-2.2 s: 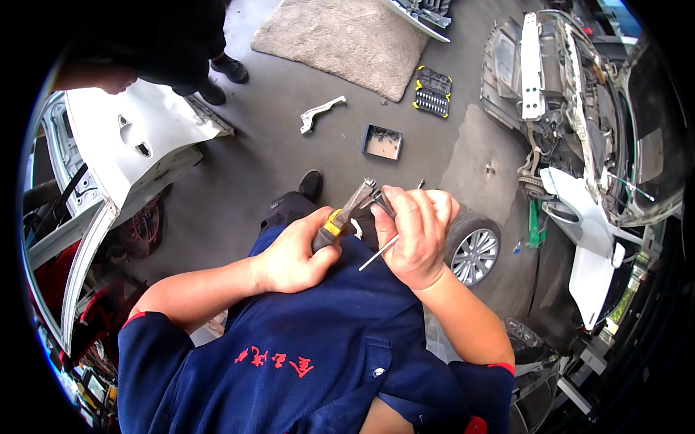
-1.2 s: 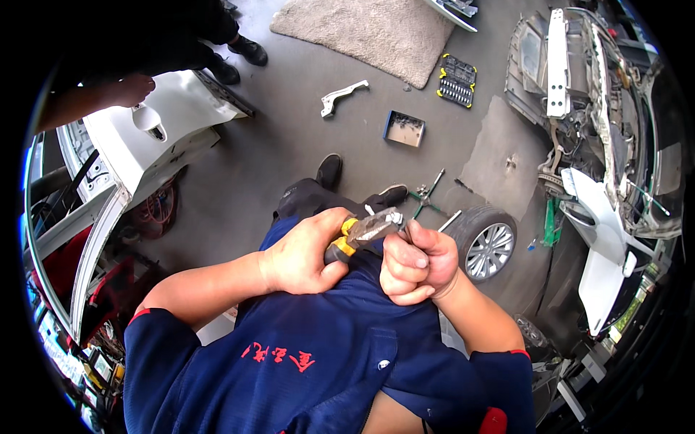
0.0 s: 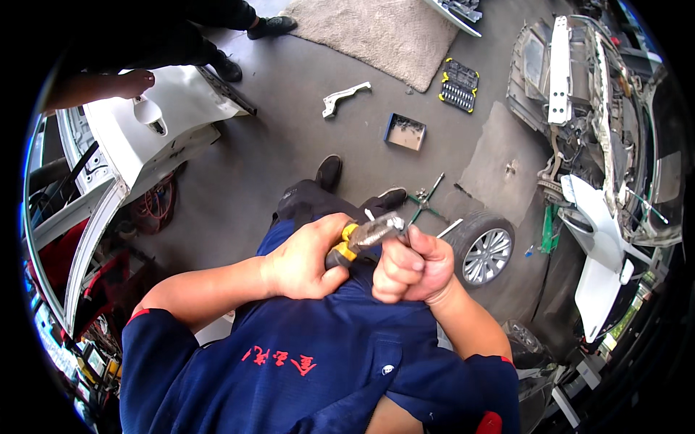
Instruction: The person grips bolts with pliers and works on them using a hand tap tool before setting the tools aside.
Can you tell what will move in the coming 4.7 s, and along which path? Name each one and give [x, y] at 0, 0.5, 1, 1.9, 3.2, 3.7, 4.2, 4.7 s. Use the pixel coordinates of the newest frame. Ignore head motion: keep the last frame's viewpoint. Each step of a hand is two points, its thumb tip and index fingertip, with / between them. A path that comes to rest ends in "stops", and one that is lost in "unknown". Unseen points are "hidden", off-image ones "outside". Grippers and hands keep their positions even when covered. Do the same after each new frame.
yellow-handled pliers: [354, 241] [342, 220] [344, 227] [347, 224] [344, 218] [344, 214] [345, 234] [336, 213]
metal T-handle tap wrench: [420, 248] [405, 246] [402, 246] [413, 247] [412, 238] [400, 236] [410, 240] [392, 236]
small bolt with metal clip nut: [399, 224] [374, 186] [377, 191] [381, 190] [379, 187] [378, 178] [388, 213] [366, 175]
left hand: [339, 261]/[351, 235] [332, 254]/[347, 234] [332, 255]/[346, 237] [335, 255]/[350, 233] [333, 250]/[349, 227] [335, 248]/[349, 225] [332, 261]/[345, 231] [330, 249]/[342, 229]
right hand: [419, 225]/[424, 268] [378, 219]/[389, 210] [375, 219]/[391, 223] [388, 220]/[400, 208] [380, 218]/[389, 212] [385, 204]/[399, 192] [407, 210]/[406, 259] [372, 204]/[384, 185]

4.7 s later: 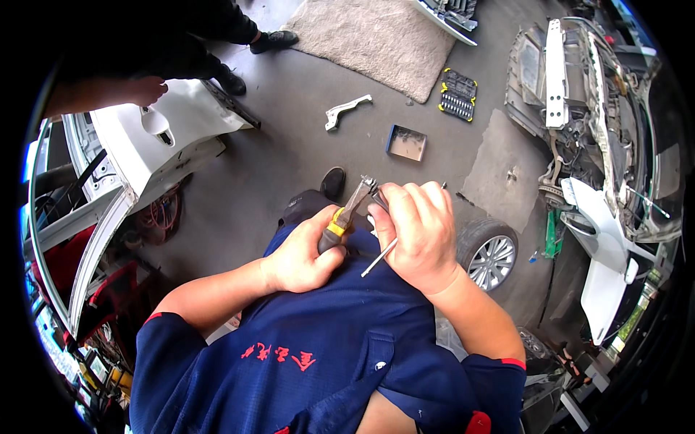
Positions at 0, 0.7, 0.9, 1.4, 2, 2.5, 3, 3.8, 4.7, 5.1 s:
yellow-handled pliers: [341, 218] [338, 228] [340, 244] [415, 227] [424, 241] [437, 256] [426, 237] [490, 214] [509, 258] [518, 279]
metal T-handle tap wrench: [394, 238] [397, 231] [413, 242] [447, 265] [477, 286] [480, 266] hidden hidden [546, 325] [553, 343]
small bolt with metal clip nut: [369, 181] [368, 195] [380, 258] [430, 291] [452, 227] [464, 237] [456, 223] [517, 204] [516, 267] [505, 305]
left hand: [335, 253]/[347, 233] [330, 258]/[343, 236] [328, 253]/[346, 219] [406, 226]/[442, 211] [409, 262]/[426, 248] [423, 279]/[431, 267] [422, 242]/[418, 246] [468, 237]/[476, 231] [495, 265]/[518, 261] [512, 282]/[545, 268]
right hand: [375, 208]/[386, 189] [383, 204]/[378, 235] [405, 245]/[417, 292] [486, 275]/[474, 315] [488, 256]/[470, 276] [475, 266]/[479, 266] [450, 233]/[455, 227] [533, 244]/[527, 236] [558, 301]/[540, 315] [560, 332]/[527, 358]

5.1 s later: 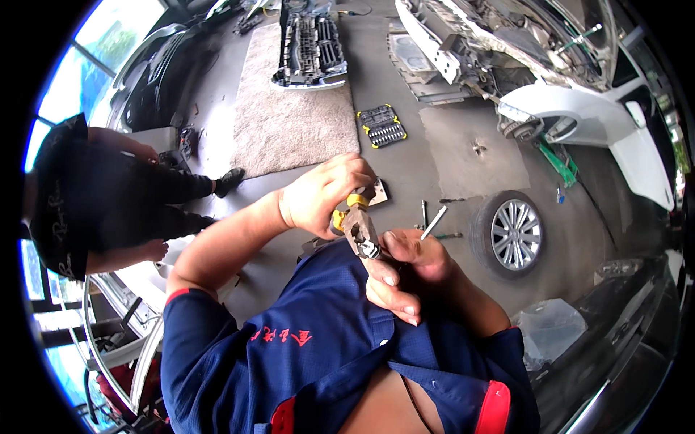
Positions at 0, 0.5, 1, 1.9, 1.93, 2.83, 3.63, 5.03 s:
yellow-handled pliers: [354, 219] [349, 196] [335, 203] [328, 215] [328, 216] [331, 223] [271, 251] [314, 250]
metal T-handle tap wrench: [418, 243] [402, 211] [407, 199] [381, 221] [381, 221] [380, 205] [386, 233] [341, 214]
small bolt with metal clip nut: [368, 250] [385, 179] [365, 175] [365, 206] [365, 209] [355, 196] [274, 232] [315, 244]
left hand: [362, 226]/[370, 189] [336, 221]/[343, 204] [327, 230]/[337, 214] [317, 232]/[324, 206] [317, 231]/[323, 204] [319, 244]/[327, 233] [280, 261]/[280, 259] [314, 254]/[319, 249]
right hand: [399, 224]/[395, 282] [383, 197]/[389, 202] [378, 187]/[367, 191] [372, 191]/[344, 225] [371, 192]/[345, 226] [354, 190]/[351, 189] [376, 234]/[378, 232] [335, 216]/[337, 214]

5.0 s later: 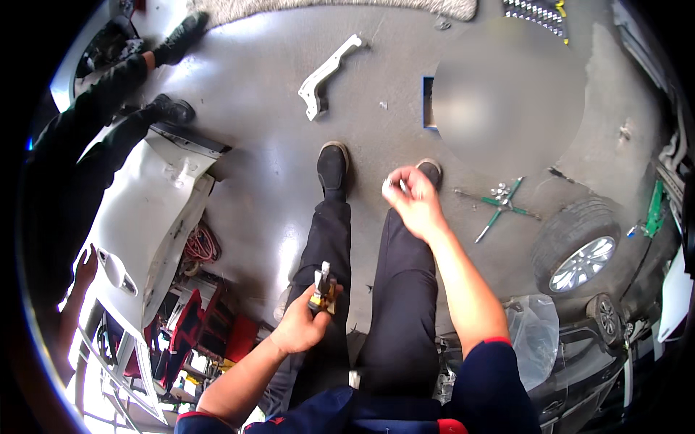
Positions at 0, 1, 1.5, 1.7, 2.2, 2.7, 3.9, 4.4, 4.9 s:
yellow-handled pliers: [323, 294] outside outside outside outside outside outside outside outside
metal T-handle tap wrench: [400, 187] hidden hidden hidden hidden hidden hidden outside hidden
small bolt with metal clip nut: [326, 267] outside hidden hidden hidden hidden outside outside outside
left hand: [322, 314]/[332, 285] outside outside outside outside outside outside outside outside

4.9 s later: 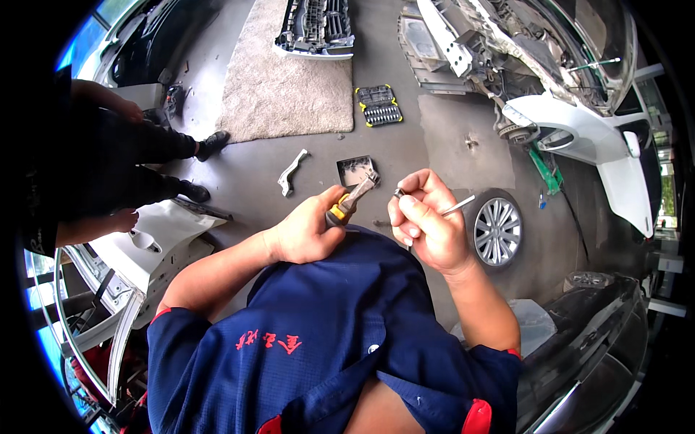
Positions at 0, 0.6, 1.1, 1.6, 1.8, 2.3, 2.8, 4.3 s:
yellow-handled pliers: [344, 205] [338, 217] [336, 207] [331, 209] [327, 205] [333, 198] [326, 198] [324, 191]
metal T-handle tap wrench: [432, 217] [407, 231] [408, 213] [393, 215] [395, 220] [397, 217] [406, 200] [390, 212]
small bolt with metal clip nut: [372, 177] [373, 200] [364, 180] [364, 188] [362, 207] [365, 179] [356, 172] [358, 197]
left hand: [339, 230]/[350, 209] [332, 231]/[343, 208] [327, 232]/[337, 212] [323, 228]/[334, 205] [321, 213]/[334, 188] [321, 217]/[337, 191] [319, 216]/[327, 199] [316, 200]/[330, 172]
right hand: [405, 197]/[405, 189] [373, 215]/[383, 205] [373, 192]/[380, 189] [380, 188]/[367, 183] [377, 194]/[357, 196] [367, 191]/[374, 190] [375, 179]/[370, 174] [372, 190]/[352, 184]

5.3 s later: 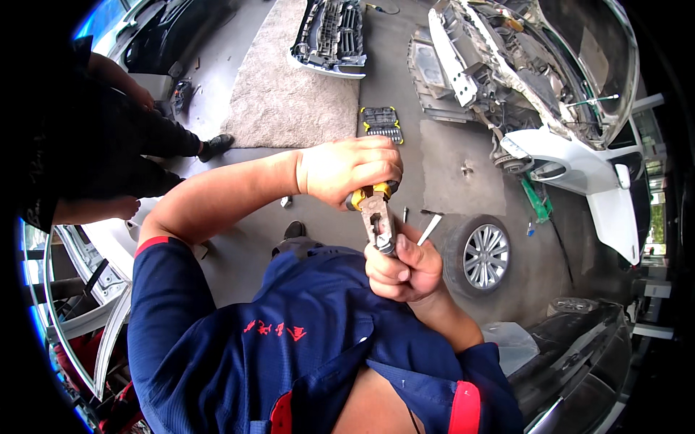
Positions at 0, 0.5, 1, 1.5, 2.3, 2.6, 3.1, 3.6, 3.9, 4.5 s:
yellow-handled pliers: [371, 203] [348, 197] [341, 208] [315, 202] [279, 189] [277, 196] [301, 196] [341, 197] [350, 199] [350, 197]
metal T-handle tap wrench: [417, 245] [405, 231] [381, 227] [380, 212] [330, 189] [334, 197] [378, 220] [428, 236] [436, 246] [424, 255]
small bolt with metal clip nut: [384, 243] [375, 198] [367, 190] [340, 177] [306, 186] [307, 193] [341, 212] [388, 227] [397, 233] [387, 236]
left hand: [371, 200]/[390, 181] [343, 208]/[358, 183] [332, 229]/[332, 223] [306, 222]/[316, 210] [263, 200]/[278, 176] [264, 205]/[279, 180] [284, 198]/[299, 177] [327, 184]/[342, 168] [338, 184]/[353, 168] [344, 174]/[358, 164]
right hand: [405, 234]/[381, 227] [391, 198]/[390, 201] [373, 205]/[374, 200] [357, 195]/[354, 188] [305, 183]/[303, 174] [308, 189]/[307, 183] [354, 210]/[352, 198] [404, 229]/[401, 226] [414, 235]/[409, 234] [397, 240]/[399, 237]

